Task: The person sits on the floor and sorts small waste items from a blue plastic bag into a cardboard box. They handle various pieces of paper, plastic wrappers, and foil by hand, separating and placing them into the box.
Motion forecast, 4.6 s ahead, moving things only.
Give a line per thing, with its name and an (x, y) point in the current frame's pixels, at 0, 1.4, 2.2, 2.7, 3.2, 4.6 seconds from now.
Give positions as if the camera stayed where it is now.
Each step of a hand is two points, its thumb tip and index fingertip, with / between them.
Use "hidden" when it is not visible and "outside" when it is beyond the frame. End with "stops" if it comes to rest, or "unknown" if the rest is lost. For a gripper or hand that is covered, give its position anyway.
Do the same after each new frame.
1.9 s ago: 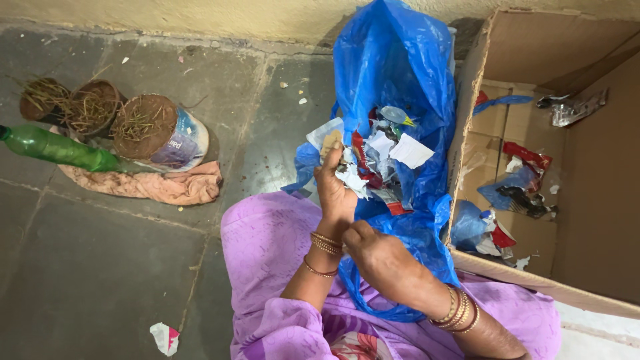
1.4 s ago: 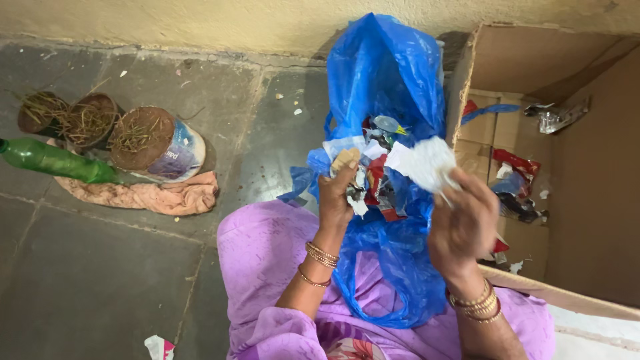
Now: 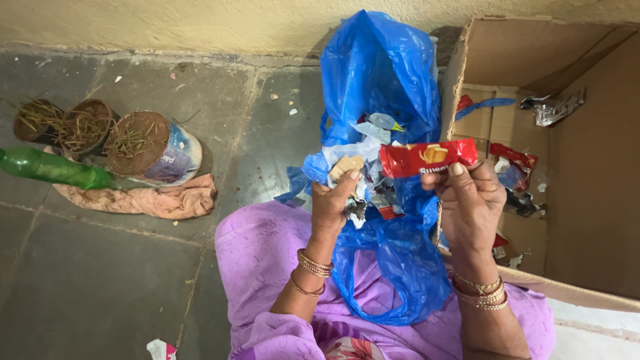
bunch of paper and wrapper scraps: (354, 198) (381, 232) (370, 211) (359, 203) (347, 196) (353, 190)
flat silvery white wrapper: (350, 152) (409, 187) hidden hidden hidden hidden
brown cardboard scrap: (346, 167) (398, 204) (371, 180) (343, 169) (329, 164) (350, 166)
black and silver foil wrapper: hidden (372, 243) (362, 221) (361, 210) (375, 199) (368, 194)
blue plastic strip: (316, 168) (373, 182) (344, 173) (315, 179) (304, 175) (324, 167)
left hand: (356, 173)/(351, 160) (398, 213)/(407, 201) (373, 186)/(380, 178) (350, 175)/(351, 168) (332, 167)/(332, 161) (354, 173)/(358, 163)
right hand: (459, 167)/(456, 159) (447, 170)/(439, 171) (428, 176)/(437, 153) (358, 237)/(376, 213) (386, 202)/(391, 214) (361, 202)/(372, 176)

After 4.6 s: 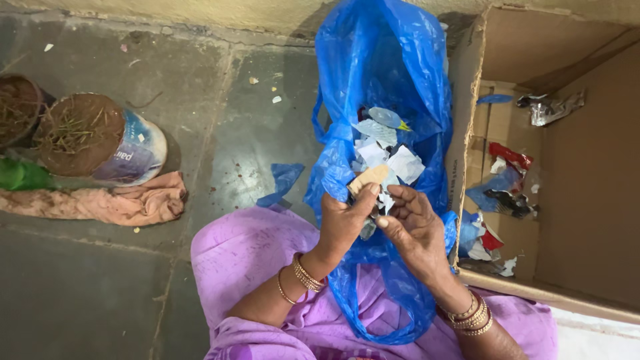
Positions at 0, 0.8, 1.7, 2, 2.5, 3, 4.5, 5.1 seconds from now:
bunch of paper and wrapper scraps: (372, 208) (365, 208) (363, 208) (360, 203) (359, 205) (379, 236) (378, 246) (380, 248)
brown cardboard scrap: (368, 179) (359, 174) (358, 172) (351, 167) (350, 166) (389, 198) (395, 211) (393, 211)
black and silver foil wrapper: (381, 207) (391, 200) (402, 211) (418, 224) (385, 184) hidden hidden hidden
blue plastic strip: (336, 180) (327, 178) (326, 174) (321, 166) (318, 167) (361, 187) stops
left hand: (374, 188)/(376, 176) (366, 184)/(369, 172) (366, 182)/(368, 170) (358, 175)/(356, 162) (356, 176)/(353, 160) (390, 212)/(399, 202) (397, 224)/(398, 219) (400, 228)/(401, 216)
right hand: (380, 222)/(390, 190) (411, 208)/(409, 202) (423, 212)/(423, 206) (473, 233)/(468, 228) (439, 207)/(439, 184) (416, 217)/(416, 188) (426, 205)/(421, 181) (429, 211)/(426, 207)

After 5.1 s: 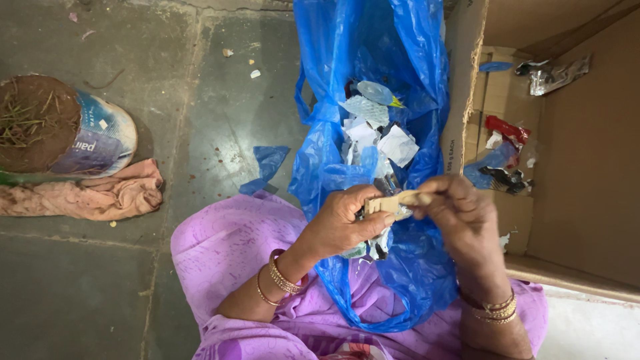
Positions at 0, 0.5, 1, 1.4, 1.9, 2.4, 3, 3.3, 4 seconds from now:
bunch of paper and wrapper scraps: (370, 242) (370, 247) (369, 250) (368, 249) (366, 229) (366, 222) (369, 224) (366, 226) (362, 243)
brown cardboard scrap: (384, 206) (385, 210) (387, 214) (413, 188) (358, 164) stops
small brown cardboard scrap: (410, 198) (404, 172) (404, 160) stops
long silver foil wrapper: hidden hidden hidden hidden hidden (376, 213) (394, 209) (393, 207) (439, 197)
left hand: (391, 220)/(392, 206) (395, 227)/(394, 209) (398, 232)/(394, 206) (391, 231)/(387, 224) (377, 198)/(373, 195) (378, 197)/(367, 189) (380, 201)/(376, 190) (378, 201)/(377, 193) (390, 222)/(390, 217)
right hand: (424, 200)/(419, 196) (431, 192)/(432, 171) (401, 215)/(398, 209) (444, 189)/(436, 184) (419, 193)/(413, 169) (391, 217)/(393, 209) (395, 233)/(398, 183) (406, 221)/(398, 210) (503, 178)/(493, 182)

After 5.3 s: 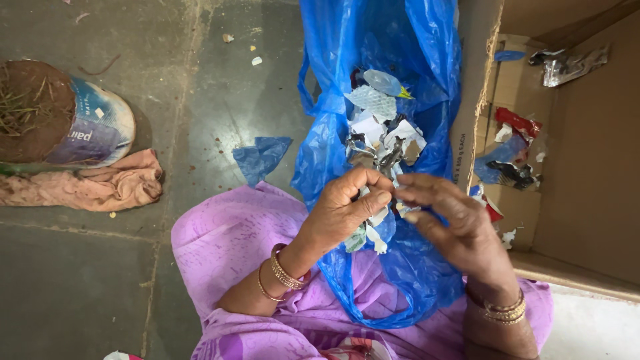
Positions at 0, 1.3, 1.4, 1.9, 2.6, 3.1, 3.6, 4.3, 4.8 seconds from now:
bunch of paper and wrapper scraps: (368, 230) (362, 233) (363, 234) (362, 233) (353, 221) (352, 219) (365, 241) (346, 218) (338, 211)
blue plastic strip: hidden (413, 203) (417, 202) (410, 200) (479, 201) (389, 142) stops
cream paper scrap: hidden (411, 188) (415, 187) (399, 180) (392, 170) (389, 165) (410, 199) hidden hidden
left hand: (387, 195)/(389, 192) (389, 201)/(399, 195) (391, 205)/(400, 197) (391, 201)/(391, 200) (377, 182)/(377, 181) (374, 178)/(375, 179) (398, 209)/(394, 210) (372, 181)/(376, 182) (357, 172)/(362, 174)
right hand: (409, 214)/(406, 187) (435, 188)/(434, 188) (440, 185)/(436, 185) (432, 204)/(415, 179) (527, 192)/(521, 201) (446, 184)/(461, 140) (419, 205)/(414, 182) (420, 287)/(413, 239) (405, 258)/(407, 248)

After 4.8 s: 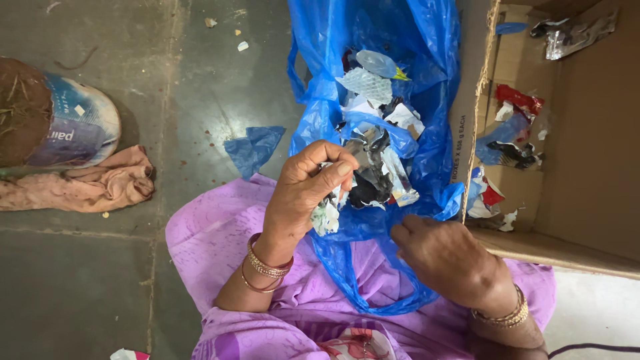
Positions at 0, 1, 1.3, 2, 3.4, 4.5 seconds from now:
bunch of paper and wrapper scraps: (328, 208) (330, 201) (331, 206) (327, 233) (295, 324) (295, 308)
clear crinkled plastic scrap: (428, 245) (428, 245) (428, 245) (420, 253) (435, 288) (405, 173)
left hand: (346, 166)/(352, 167) (341, 154)/(346, 154) (341, 155)/(346, 154) (334, 181)/(339, 181) (297, 290)/(303, 283) (296, 269)/(304, 261)
right hand: (402, 250)/(403, 241) (435, 221)/(439, 202) (449, 238)/(454, 218) (422, 264)/(421, 259) (443, 299)/(444, 284) (399, 223)/(402, 196)

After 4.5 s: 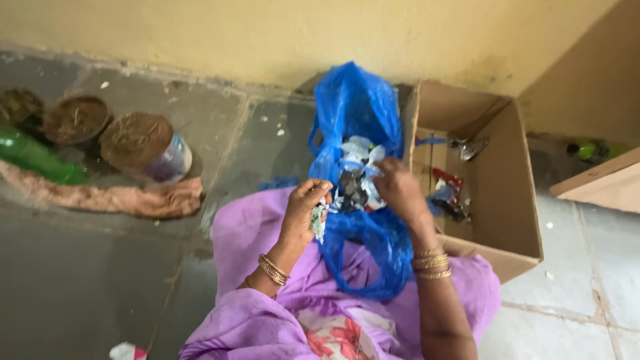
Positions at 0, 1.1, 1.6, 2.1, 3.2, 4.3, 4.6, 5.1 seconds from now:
bunch of paper and wrapper scraps: (319, 218) (341, 178) (338, 174) (346, 163) (354, 169) (351, 175) (347, 176) (351, 181)
clear crinkled plastic scrap: (376, 158) (378, 139) stops
thin white paper strip: hidden hidden hidden hidden (364, 166) (368, 167) (397, 146) hidden
left hand: (325, 185)/(328, 188) (349, 153)/(350, 156) (344, 148)/(345, 151) (351, 138)/(352, 140) (359, 145)/(359, 146) (357, 150)/(357, 152) (356, 151)/(358, 154) (363, 156)/(368, 163)
right hand: (374, 177)/(375, 164) (410, 186)/(414, 176) (359, 208)/(352, 186) (358, 189)/(365, 166) (368, 173)/(365, 161) (389, 163)/(387, 163) (412, 154)/(411, 150) (369, 174)/(367, 157)

